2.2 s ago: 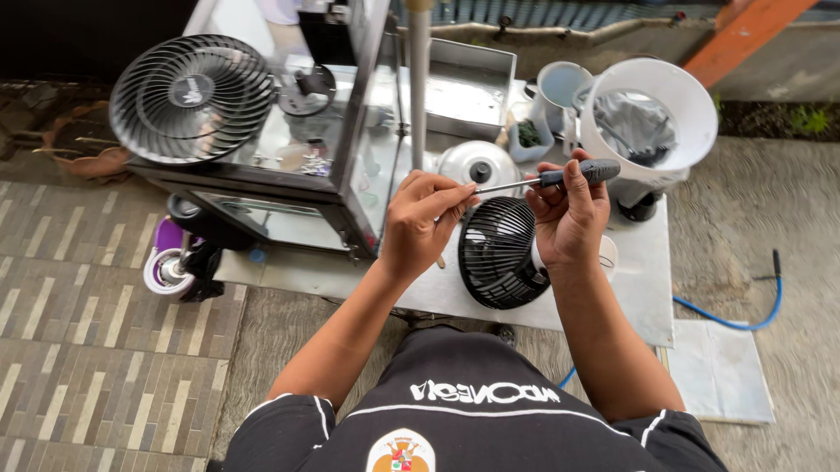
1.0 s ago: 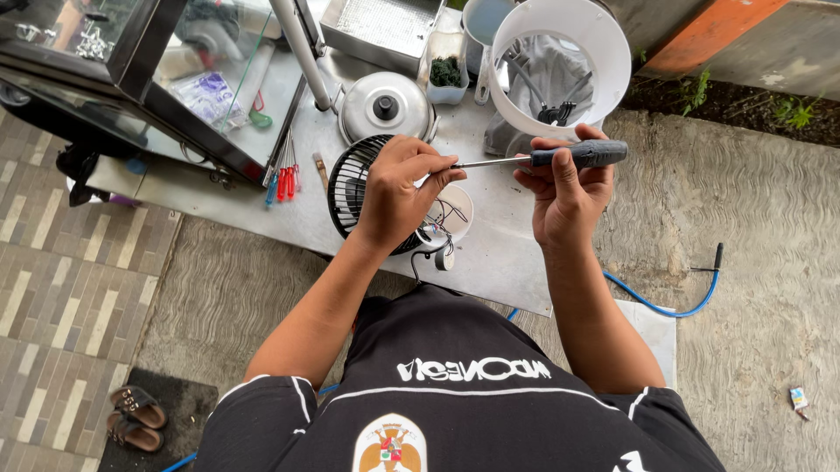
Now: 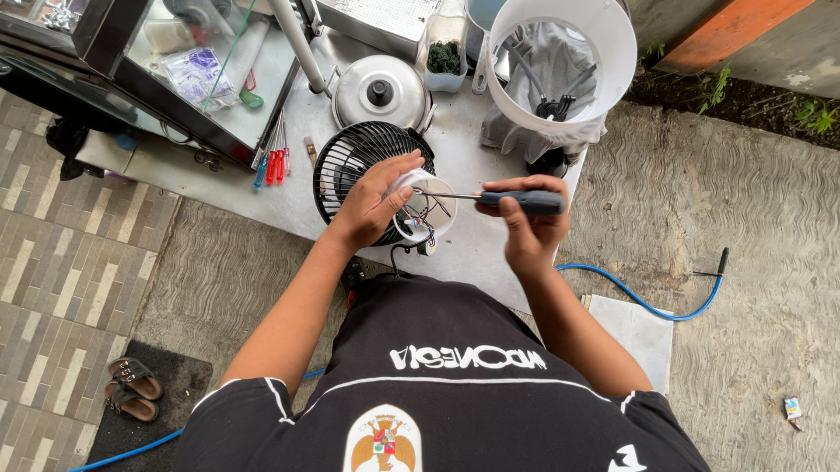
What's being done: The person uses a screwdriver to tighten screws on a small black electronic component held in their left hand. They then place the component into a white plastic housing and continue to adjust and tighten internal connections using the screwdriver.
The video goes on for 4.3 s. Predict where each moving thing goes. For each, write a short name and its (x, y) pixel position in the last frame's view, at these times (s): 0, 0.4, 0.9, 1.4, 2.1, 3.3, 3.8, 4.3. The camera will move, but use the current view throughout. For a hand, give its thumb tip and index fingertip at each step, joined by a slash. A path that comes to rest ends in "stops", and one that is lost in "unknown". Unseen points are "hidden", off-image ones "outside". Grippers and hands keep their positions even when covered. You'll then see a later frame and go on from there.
gray-handled screwdriver: (496, 199) (466, 200) (467, 194) (466, 191) (452, 170) (458, 171) (458, 166) (457, 173)
left hand: (410, 188)/(420, 160) (400, 169)/(419, 161) (402, 159)/(420, 158) (406, 159)/(424, 160) stops
right hand: (508, 200)/(526, 183) (453, 202)/(475, 188) (449, 190)/(470, 178) (450, 187)/(471, 174) (466, 182)/(478, 150) (461, 191)/(473, 155) (467, 184)/(478, 146) (449, 193)/(466, 151)

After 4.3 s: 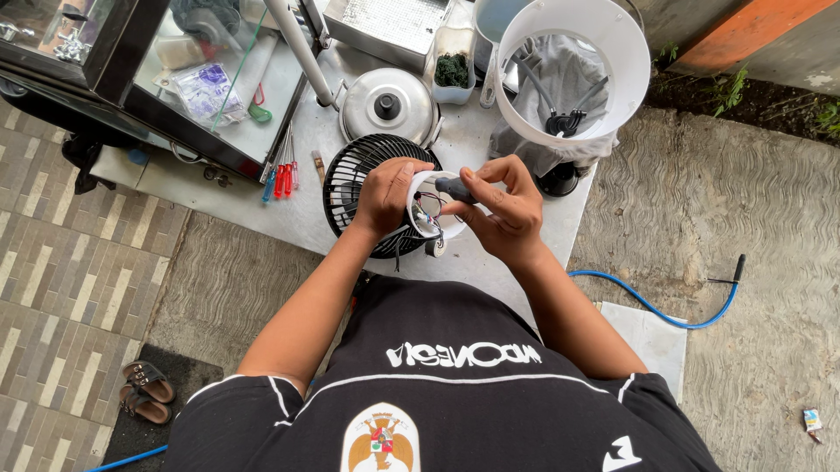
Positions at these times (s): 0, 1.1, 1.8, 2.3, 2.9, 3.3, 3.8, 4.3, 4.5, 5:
gray-handled screwdriver: (451, 187) (450, 183) (451, 185) (453, 179) (455, 179) (454, 180) (451, 182) (537, 168) (543, 171) (517, 166)
small fan with black grille and white housing: (392, 198) (392, 198) (393, 198) (393, 200) (395, 199) (395, 198) (394, 200) (395, 203) (399, 204) (419, 220)
left hand: (407, 165)/(427, 169) (407, 166)/(428, 168) (409, 167)/(428, 169) (408, 166)/(427, 170) (409, 166)/(428, 170) (408, 166)/(429, 171) (406, 169)/(430, 173) (408, 175)/(427, 169) (407, 180)/(423, 171) (378, 190)/(375, 176)
right hand: (445, 206)/(460, 167) (448, 202)/(463, 162) (447, 202)/(461, 166) (462, 195)/(465, 165) (456, 195)/(468, 161) (457, 190)/(463, 158) (450, 197)/(459, 167) (574, 155)/(599, 130) (599, 146)/(590, 155) (567, 128)/(564, 130)

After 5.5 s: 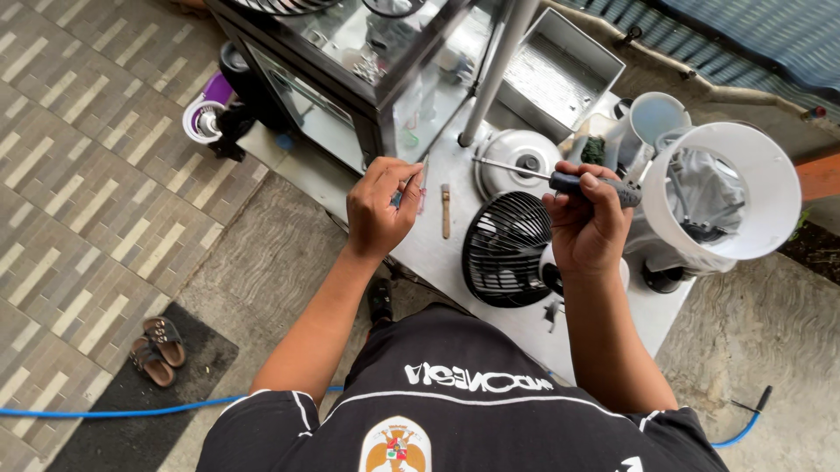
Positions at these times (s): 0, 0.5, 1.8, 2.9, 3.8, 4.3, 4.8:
gray-handled screwdriver: (564, 182) (496, 126) (516, 158) (689, 281) (685, 252) (679, 263) (683, 270)
small fan with black grille and white housing: (528, 256) (528, 256) (528, 256) (528, 256) (537, 225) stops
left hand: (419, 174)/(417, 167) (380, 105)/(378, 71) (418, 118)/(409, 88) (607, 237)/(618, 228) (549, 259)/(583, 207) (552, 255)/(579, 225) (550, 259)/(574, 225)
right hand: (590, 180)/(588, 168) (509, 126)/(524, 117) (537, 159)/(548, 153) (715, 292)/(745, 270) (713, 262)/(727, 242) (706, 269)/(721, 247) (710, 276)/(724, 254)

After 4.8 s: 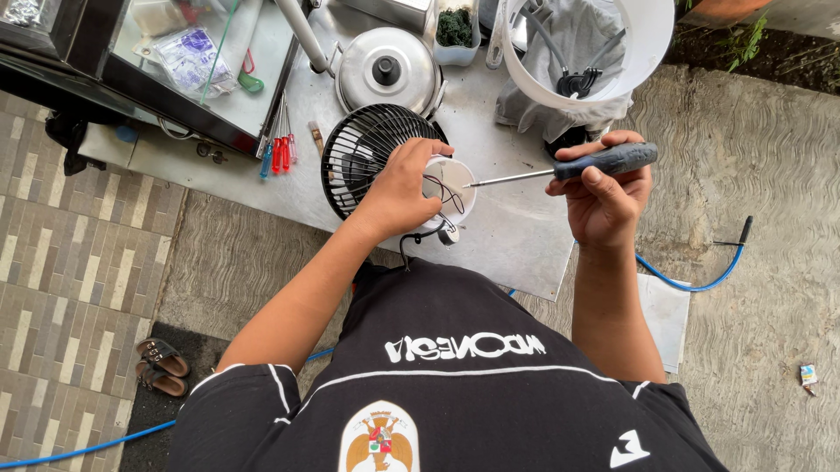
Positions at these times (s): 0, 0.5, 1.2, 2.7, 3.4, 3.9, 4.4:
gray-handled screwdriver: (567, 169) (546, 192) (515, 203) (512, 205) (510, 205) (506, 213) (499, 223)
left hand: (434, 200)/(448, 154) (430, 182)/(450, 155) (454, 157)/(465, 148) (452, 162)/(462, 144) (447, 162)/(461, 144) (447, 167)/(460, 147) (439, 181)/(453, 155)
right hand: (593, 169)/(609, 136) (550, 194)/(571, 165) (520, 206)/(540, 189) (522, 220)/(545, 181) (533, 213)/(549, 176) (510, 222)/(534, 181) (493, 231)/(530, 225)

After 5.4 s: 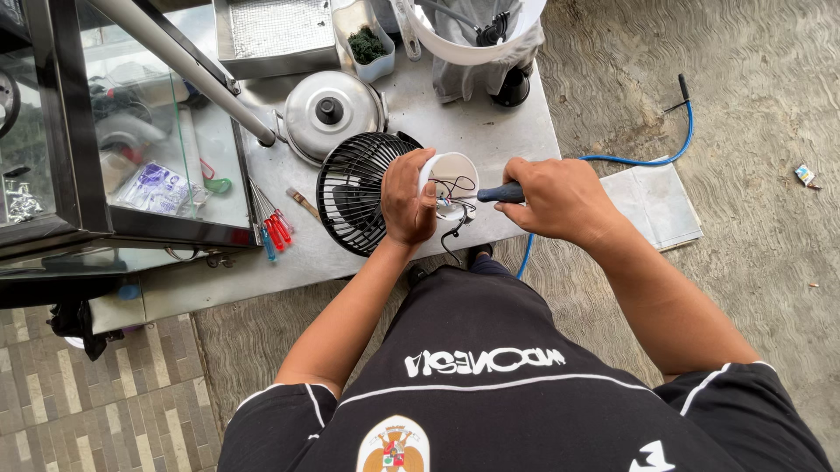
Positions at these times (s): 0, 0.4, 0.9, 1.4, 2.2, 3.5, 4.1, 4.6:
gray-handled screwdriver: (493, 194) (489, 195) (485, 198) (488, 202) (524, 192) (341, 138) (265, 127) (244, 134)
small fan with black grille and white housing: (394, 191) (394, 193) (391, 192) (395, 193) (397, 192) (412, 198) stops
left hand: (432, 180)/(430, 153) (433, 182)/(430, 154) (431, 186)/(428, 156) (435, 184)/(433, 156) (433, 184)/(432, 152) (212, 268)/(184, 258) (85, 187)/(81, 174) (100, 210)/(92, 182)
right hand: (500, 207)/(516, 187) (488, 208)/(498, 191) (502, 204)/(503, 197) (501, 212)/(497, 201) (533, 200)/(521, 185) (351, 110)/(348, 104) (281, 99)/(286, 90) (259, 110)/(267, 101)

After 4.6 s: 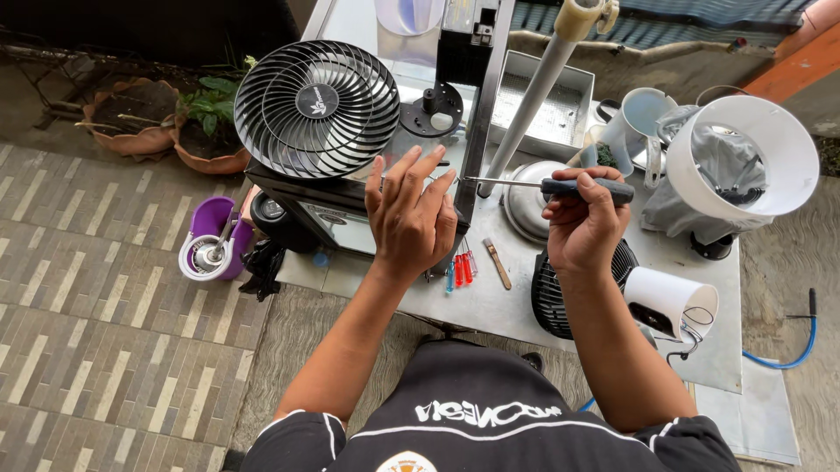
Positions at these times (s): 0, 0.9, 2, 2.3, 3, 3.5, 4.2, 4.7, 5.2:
gray-handled screwdriver: (554, 186) (565, 209) (712, 268) (772, 277) (772, 261) (716, 269) (701, 254) (695, 249) (705, 250)
small fan with black grille and white housing: (619, 296) (619, 296) (619, 296) (619, 296) (615, 269) (574, 262) (560, 254) stops
left hand: (447, 196)/(449, 173) (465, 241)/(449, 215) (624, 260)/(623, 250) (677, 274)/(683, 265) (695, 267)/(700, 240) (638, 276)/(636, 246) (616, 251)/(620, 232) (621, 251)/(624, 233) (617, 243)/(620, 230)
right hand: (589, 178)/(591, 173) (602, 196)/(603, 195) (752, 273)/(762, 259) (809, 280)/(823, 261) (804, 259)/(799, 235) (712, 272)/(734, 253) (681, 258)/(714, 242) (672, 255)/(720, 230) (691, 259)/(719, 237)

